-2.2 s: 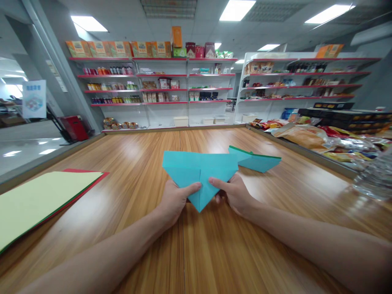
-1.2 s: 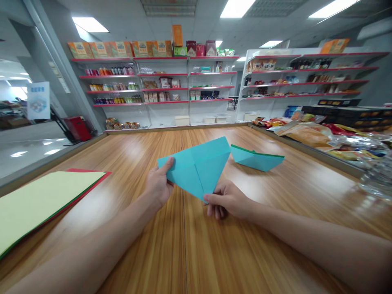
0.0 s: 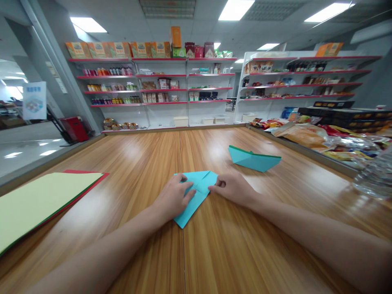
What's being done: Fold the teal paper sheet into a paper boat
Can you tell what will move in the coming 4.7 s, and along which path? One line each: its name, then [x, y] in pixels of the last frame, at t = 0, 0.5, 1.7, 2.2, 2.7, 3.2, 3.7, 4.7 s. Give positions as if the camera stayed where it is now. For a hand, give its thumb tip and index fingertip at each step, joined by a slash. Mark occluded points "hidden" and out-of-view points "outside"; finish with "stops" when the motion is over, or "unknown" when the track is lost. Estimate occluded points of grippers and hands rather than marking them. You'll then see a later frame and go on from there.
teal folded paper sheet: [196, 192] [197, 192] [196, 195] [196, 196] [193, 196] [194, 198] [190, 199] [189, 210]
left hand: [197, 192]/[196, 186] [199, 209]/[202, 188] [206, 210]/[205, 210] unknown
right hand: [208, 187]/[217, 190] [209, 200]/[203, 187] [208, 204]/[203, 206] [207, 213]/[203, 205] [206, 206]/[200, 201] [207, 208]/[203, 205] [211, 195]/[210, 198] [205, 191]/[208, 197]

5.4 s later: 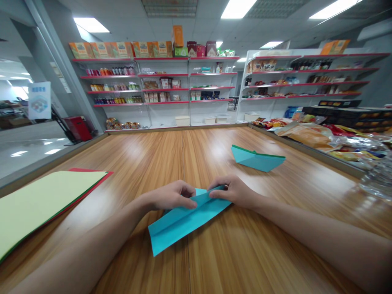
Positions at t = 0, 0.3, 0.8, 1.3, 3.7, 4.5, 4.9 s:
teal folded paper sheet: [193, 212] [194, 187] [199, 187] [201, 193] [204, 198] [207, 215] [206, 211]
left hand: [197, 207]/[191, 209] [182, 195]/[190, 192] [194, 196]/[198, 197] [193, 197]/[189, 204] [187, 200]/[179, 198] [212, 201]/[198, 205] unknown
right hand: [209, 194]/[208, 192] [211, 190]/[213, 193] [209, 197]/[201, 192] [213, 196]/[212, 201] [213, 198]/[230, 196] [217, 215]/[228, 208] [217, 211]/[227, 203]

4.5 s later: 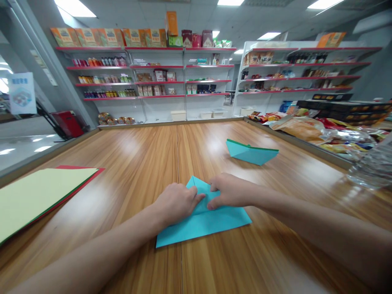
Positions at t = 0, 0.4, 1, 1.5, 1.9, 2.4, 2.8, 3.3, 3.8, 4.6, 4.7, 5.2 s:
teal folded paper sheet: [200, 209] [198, 206] [197, 209] [199, 206] [206, 208] [205, 206] [207, 207] [210, 206] [210, 208] [207, 216] stops
right hand: [209, 209]/[220, 202] [210, 205]/[219, 197] [202, 212]/[199, 184] [214, 204]/[214, 174] [207, 186]/[217, 154] [204, 185]/[217, 156] [207, 171]/[219, 153] [207, 174]/[211, 154] [209, 184]/[209, 156] [209, 197]/[205, 160] [209, 200]/[204, 161] [210, 216]/[197, 167]

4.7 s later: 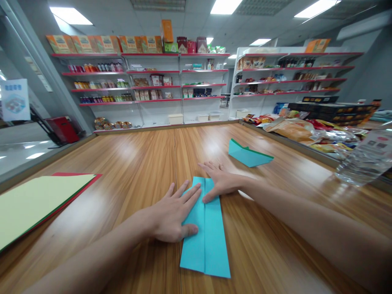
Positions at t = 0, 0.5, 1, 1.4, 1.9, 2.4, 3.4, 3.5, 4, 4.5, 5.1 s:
teal folded paper sheet: [204, 217] [204, 218] [202, 220] [201, 220] [201, 220] [202, 219] [203, 223] [204, 223] [203, 223] [203, 227] [204, 228]
left hand: [202, 234]/[205, 190] [201, 247]/[205, 189] [194, 263]/[205, 190] [193, 265]/[205, 189] [193, 265]/[204, 189] [194, 266]/[206, 191] [208, 231]/[207, 195] [208, 230]/[205, 198] [207, 235]/[205, 200] [203, 241]/[207, 202] [204, 243]/[209, 203]
right hand: [206, 202]/[200, 164] [206, 217]/[194, 169] [202, 253]/[179, 185] [203, 267]/[175, 192] [204, 253]/[178, 189] [203, 213]/[193, 172] [204, 210]/[193, 172] [205, 210]/[193, 171] [206, 207]/[194, 171] [207, 209]/[192, 173] [208, 210]/[193, 174]

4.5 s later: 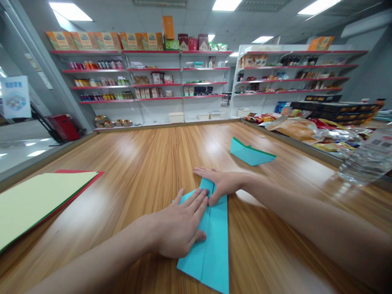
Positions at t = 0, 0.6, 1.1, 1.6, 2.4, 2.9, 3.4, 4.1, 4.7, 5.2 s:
teal folded paper sheet: [207, 225] [209, 225] [208, 226] [208, 226] [200, 202] [203, 206] stops
left hand: [208, 238]/[211, 200] [209, 240]/[213, 201] [209, 239]/[217, 202] [208, 241]/[219, 204] [203, 207]/[194, 184] [207, 216]/[201, 188] unknown
right hand: [211, 207]/[195, 171] [212, 208]/[197, 172] [213, 190]/[204, 162] [213, 194]/[204, 163] [198, 191]/[197, 191] [202, 198]/[205, 198] [200, 191]/[206, 193] [197, 181]/[200, 180] [194, 167]/[197, 170] [203, 202]/[206, 202]

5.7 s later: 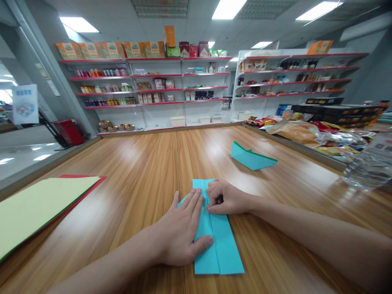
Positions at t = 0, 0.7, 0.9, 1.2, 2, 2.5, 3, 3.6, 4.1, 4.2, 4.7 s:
left hand: [216, 241]/[208, 199] [215, 244]/[206, 198] [215, 245]/[207, 198] [215, 245]/[206, 198] [215, 243]/[209, 196] [215, 244]/[212, 198] [211, 225]/[211, 198] stops
right hand: [208, 211]/[216, 214] [208, 198]/[216, 200] [207, 196]/[215, 198] [206, 187]/[210, 189] [211, 199]/[215, 201] [212, 210]/[216, 213] [211, 213]/[218, 216] [214, 238]/[218, 243] [215, 273]/[218, 275] [215, 281]/[216, 277] [215, 269]/[213, 268]

